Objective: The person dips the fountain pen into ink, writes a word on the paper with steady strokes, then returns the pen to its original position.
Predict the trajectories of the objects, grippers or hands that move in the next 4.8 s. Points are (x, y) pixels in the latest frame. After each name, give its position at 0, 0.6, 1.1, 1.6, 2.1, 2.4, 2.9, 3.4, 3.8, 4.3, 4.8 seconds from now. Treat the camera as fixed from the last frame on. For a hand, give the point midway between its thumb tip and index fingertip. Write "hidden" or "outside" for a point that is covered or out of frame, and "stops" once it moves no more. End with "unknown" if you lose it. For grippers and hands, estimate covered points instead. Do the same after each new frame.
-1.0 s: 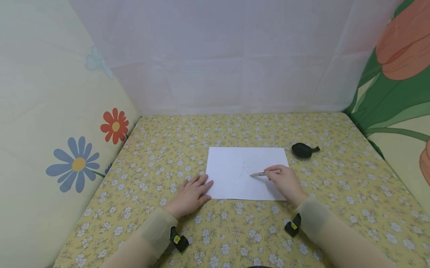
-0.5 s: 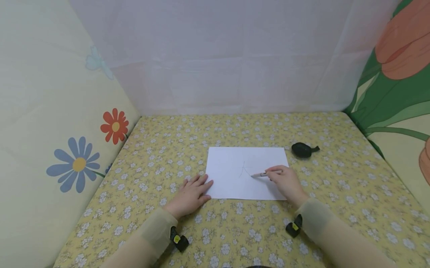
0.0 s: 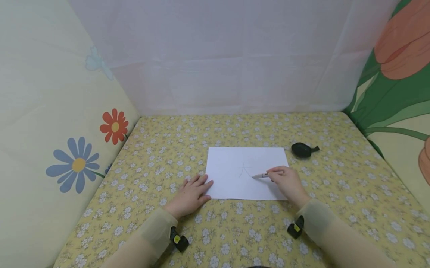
fountain pen: (265, 175) (266, 177) (266, 172) (271, 166) (280, 159) (285, 157) (294, 155) (303, 153) (309, 152) (316, 154) (320, 154)
right hand: (260, 173) (262, 178) (263, 172) (269, 167) (278, 160) (282, 158) (291, 155) (300, 154) (305, 153) (310, 153) (316, 154)

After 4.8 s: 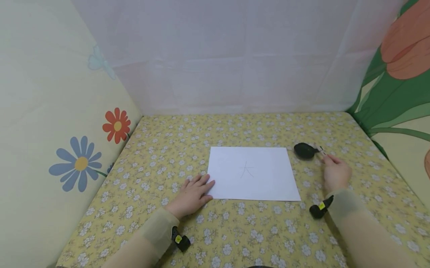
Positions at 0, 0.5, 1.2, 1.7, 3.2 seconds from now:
right hand: (319, 154) (320, 156) (316, 158) (317, 162) (315, 165)

